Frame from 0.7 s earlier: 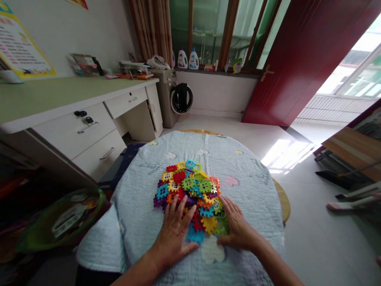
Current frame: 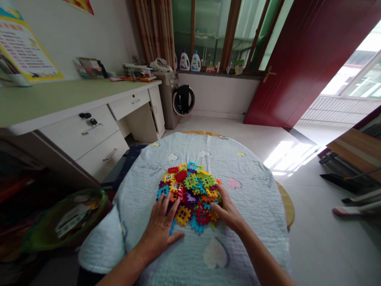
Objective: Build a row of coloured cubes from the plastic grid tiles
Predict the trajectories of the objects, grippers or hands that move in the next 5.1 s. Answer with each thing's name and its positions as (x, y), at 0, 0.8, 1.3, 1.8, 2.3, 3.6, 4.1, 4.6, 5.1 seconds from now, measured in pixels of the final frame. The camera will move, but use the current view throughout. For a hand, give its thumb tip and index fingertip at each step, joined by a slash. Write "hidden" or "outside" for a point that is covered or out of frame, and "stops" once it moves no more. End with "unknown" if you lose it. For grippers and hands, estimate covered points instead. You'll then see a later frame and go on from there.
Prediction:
green grid tile: hidden hidden (209, 182) (212, 184) (228, 183) (213, 182) (233, 182) (232, 186) (231, 185)
left hand: (180, 229)/(177, 201) (175, 168)/(177, 169) (170, 186)/(170, 180) (174, 186)/(172, 178) (163, 180)/(164, 177) (158, 180)/(158, 178) stops
right hand: (212, 205)/(216, 185) (189, 163)/(188, 167) (214, 174)/(210, 172) (211, 189)/(210, 182) (231, 179)/(230, 178) (217, 188)/(214, 176) (232, 183)/(234, 174) (232, 192)/(231, 181) (231, 192)/(231, 180)

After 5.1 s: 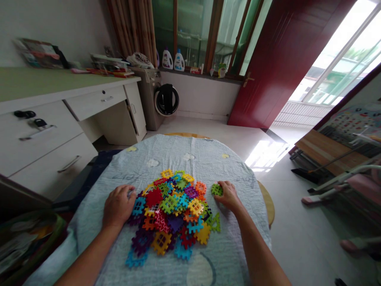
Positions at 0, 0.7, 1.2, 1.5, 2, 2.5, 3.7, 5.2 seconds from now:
green grid tile: (217, 190) (226, 174) (225, 174) (227, 170) stops
right hand: (216, 196)/(217, 183) (227, 182)/(225, 171) (223, 177)/(226, 173) (226, 173)/(228, 168) (225, 171)/(230, 163) (227, 171)/(230, 163) unknown

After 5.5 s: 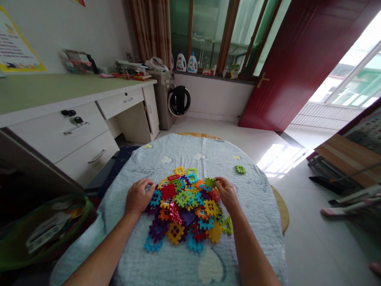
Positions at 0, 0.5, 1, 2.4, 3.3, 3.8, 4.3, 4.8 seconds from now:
orange plastic tile: hidden hidden hidden hidden hidden (200, 185) (200, 184) (232, 188)
right hand: (215, 183)/(213, 181) (224, 190)/(221, 187) (216, 191)/(216, 182) (217, 194)/(217, 184) (207, 189)/(204, 175) (220, 190)/(217, 192) (197, 186)/(200, 180) (234, 184)/(234, 182)

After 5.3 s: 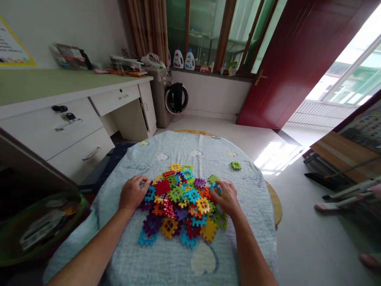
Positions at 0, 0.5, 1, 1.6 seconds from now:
right hand: (215, 191)/(216, 184) (213, 192)/(211, 186) (210, 194)/(210, 191) (210, 194)/(208, 194)

